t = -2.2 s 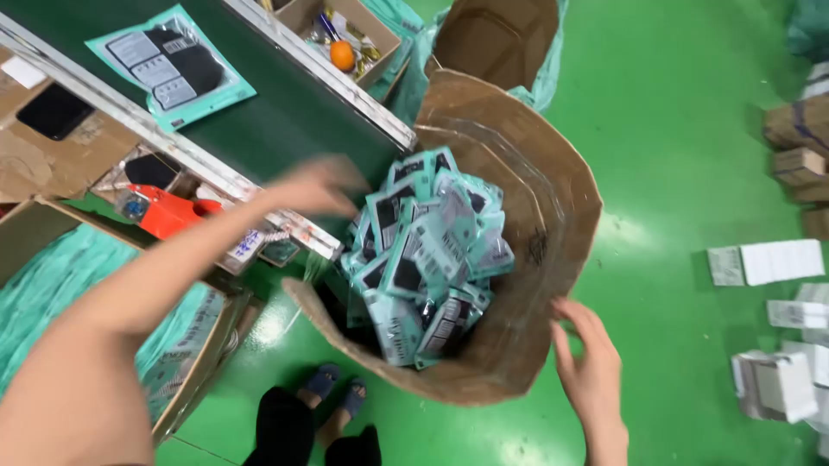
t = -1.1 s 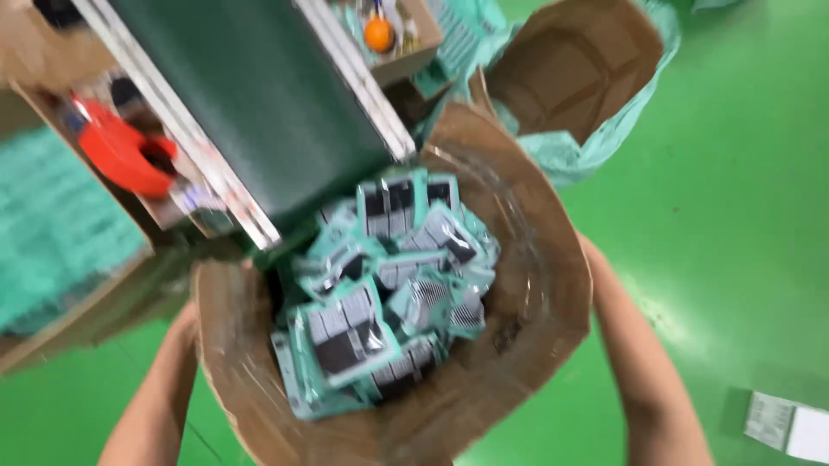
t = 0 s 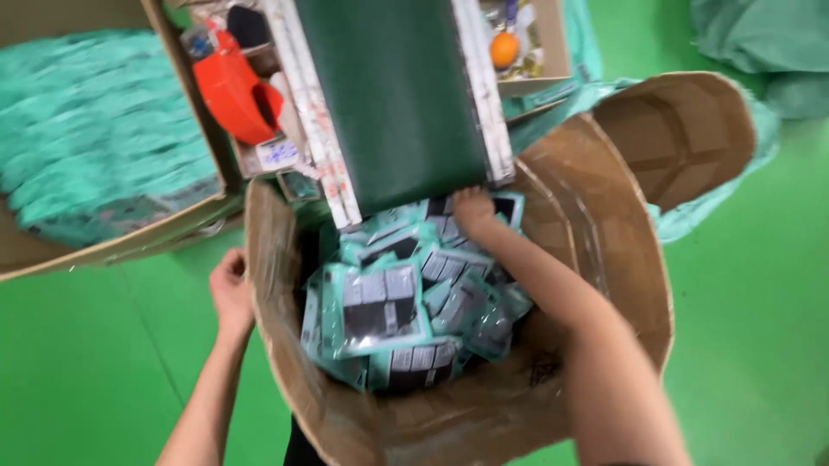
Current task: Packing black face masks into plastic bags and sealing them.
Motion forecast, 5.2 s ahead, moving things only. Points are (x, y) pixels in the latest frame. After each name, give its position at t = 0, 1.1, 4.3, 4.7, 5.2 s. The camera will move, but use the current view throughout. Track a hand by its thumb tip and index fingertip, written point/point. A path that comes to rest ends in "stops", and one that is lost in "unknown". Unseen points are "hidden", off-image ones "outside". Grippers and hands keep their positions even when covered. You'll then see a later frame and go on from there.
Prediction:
large cardboard-lined green sack: (460, 291) (486, 277) hidden hidden hidden
left hand: (265, 262)/(263, 256) (316, 347)/(319, 342) unknown
right hand: (459, 203)/(460, 191) (377, 321)/(345, 298) outside outside outside

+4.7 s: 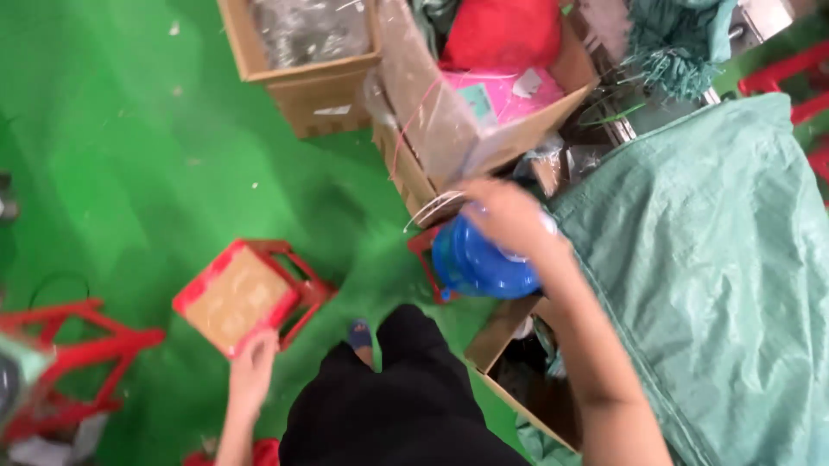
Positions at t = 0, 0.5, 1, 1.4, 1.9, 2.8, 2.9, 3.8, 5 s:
red stool with cardboard seat: (246, 300) (292, 247) stops
red fabric bag: (503, 32) outside outside outside outside outside outside outside outside
orange plastic snack package: hidden hidden (505, 2) (505, 2) (505, 2) (566, 46) (565, 44) (574, 42) outside
left hand: (268, 341)/(270, 333) outside outside outside outside outside outside outside (567, 13)/outside
right hand: (473, 209)/(465, 189) outside (523, 12)/(525, 7) (543, 1)/outside outside (507, 35)/(517, 40) (504, 36)/(523, 39) (491, 37)/(515, 42) (586, 80)/(614, 115)

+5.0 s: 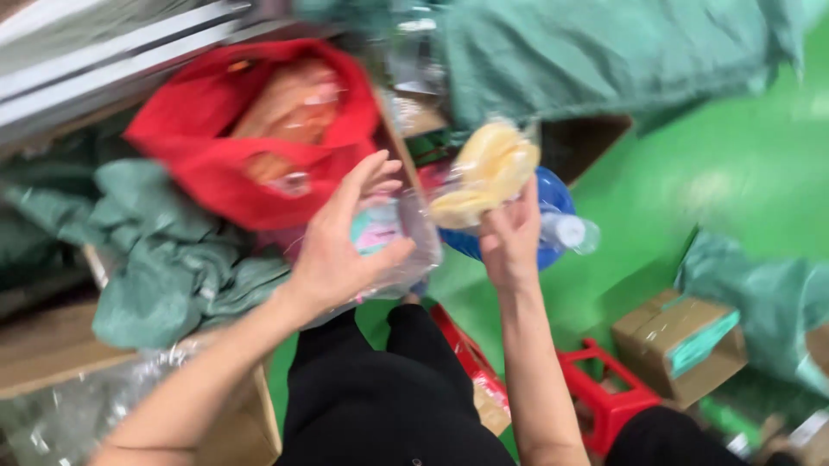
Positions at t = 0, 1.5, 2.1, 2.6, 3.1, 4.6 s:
small cardboard-lined teal sack: (771, 311) (771, 311) (771, 311) outside outside hidden
wrapped round rice cracker: (469, 201) (820, 289) outside outside outside outside
bunch of wrapped rice crackers: (497, 158) outside outside (789, 463) stops
left hand: (409, 242)/(396, 174) outside/(827, 288) unknown
right hand: (486, 209)/(513, 157) outside outside outside outside outside

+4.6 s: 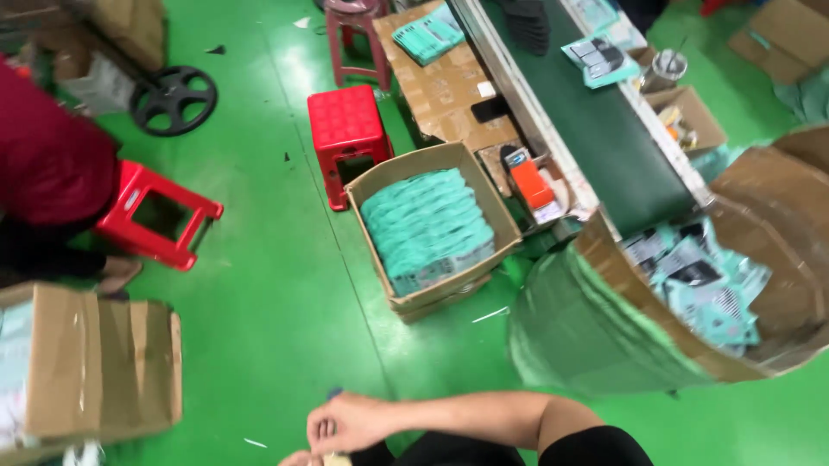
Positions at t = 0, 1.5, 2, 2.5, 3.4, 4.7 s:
wrapped round rice cracker: (334, 460) (380, 28) (506, 130) (516, 96) stops
stack of black face masks: hidden outside (569, 6) outside (466, 52) outside
teal plastic zip pouch: (429, 34) (429, 34) (429, 34) (429, 34) (429, 34) outside
left hand: (303, 431)/(292, 431) outside (547, 59)/(576, 35) (485, 30)/(498, 27) (456, 77)/(480, 63) outside
right hand: (317, 452)/(318, 447) (399, 26)/(401, 28) (510, 134)/(519, 141) (488, 49)/(514, 41) (452, 82)/(475, 79) (449, 16)/(458, 13)

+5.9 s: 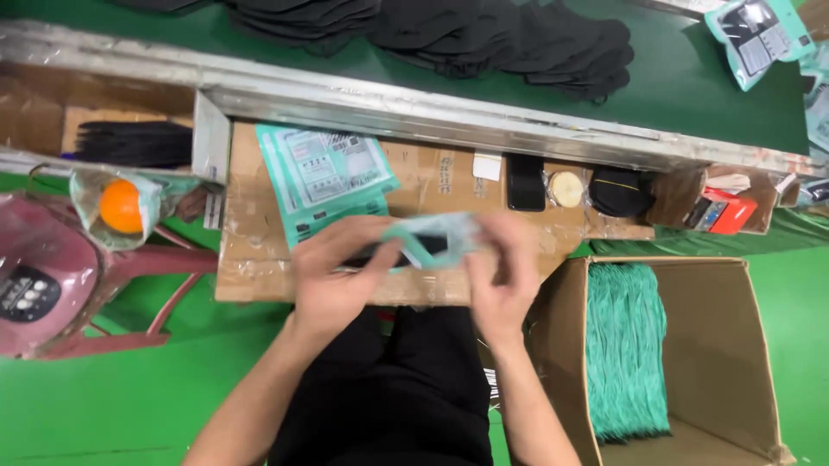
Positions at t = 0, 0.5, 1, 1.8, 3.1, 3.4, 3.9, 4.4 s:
stack of black face masks: (408, 249) (404, 299) (433, 289) (752, 140) stops
stack of black face masks: (573, 49) (573, 49) (573, 49) (637, 59) (481, 218) (435, 213) (398, 232) (399, 251)
teal plastic zip pouch: (425, 242) (413, 283) (440, 275) (761, 135) stops
teal plastic zip pouch: (326, 175) (326, 175) (326, 175) (326, 175) (326, 175) (322, 165) (341, 185) (360, 174)
left hand: (402, 252)/(399, 229) (357, 236)/(354, 237) (425, 264)/(423, 259) (575, 97)/(601, 37) (436, 233)/(434, 202) (348, 208)/(348, 201) (355, 211)/(356, 208) (348, 239)/(327, 212)
right hand: (456, 254)/(469, 230) (490, 229)/(491, 231) (468, 263)/(470, 259) (649, 96)/(709, 48) (501, 226)/(503, 214) (460, 196)/(463, 182) (413, 218)/(409, 208) (414, 225)/(427, 201)

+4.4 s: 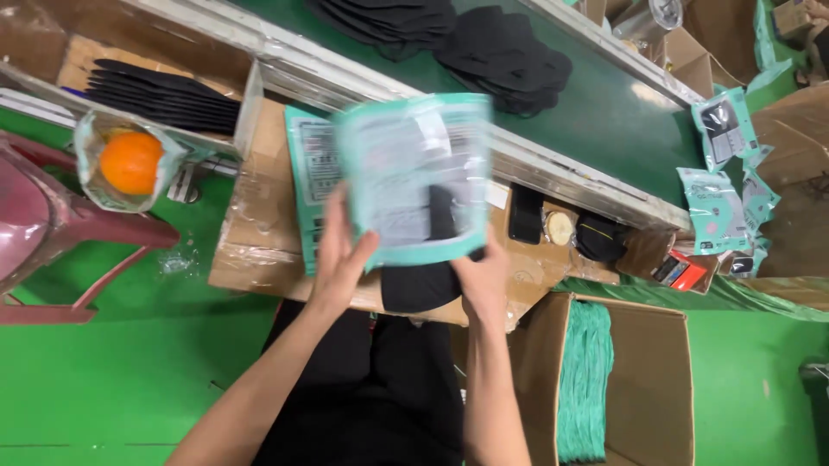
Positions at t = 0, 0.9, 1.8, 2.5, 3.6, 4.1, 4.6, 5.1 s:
stack of black face masks: (427, 259) (417, 179) (455, 284) (527, 255) (696, 193) stops
stack of black face masks: (503, 60) (503, 60) (503, 60) (503, 60) (472, 260) (480, 240) (396, 244) (417, 258)
teal plastic zip pouch: (414, 179) (398, 181) (468, 271) (548, 247) (694, 188) stops
teal plastic zip pouch: (312, 181) (312, 181) (312, 181) (312, 181) (312, 181) (361, 190) (384, 177) (418, 184)
left hand: (400, 241)/(382, 210) (394, 263)/(397, 241) (432, 248)/(430, 242) (542, 216)/(544, 193) (461, 277)/(466, 217) (371, 219)/(372, 207) (383, 213)/(387, 203) (412, 242)/(397, 211)
right hand: (449, 237)/(463, 216) (416, 253)/(412, 249) (523, 255)/(526, 249) (571, 242)/(584, 239) (466, 278)/(505, 233) (501, 240)/(499, 225) (417, 229)/(419, 225) (445, 239)/(454, 223)

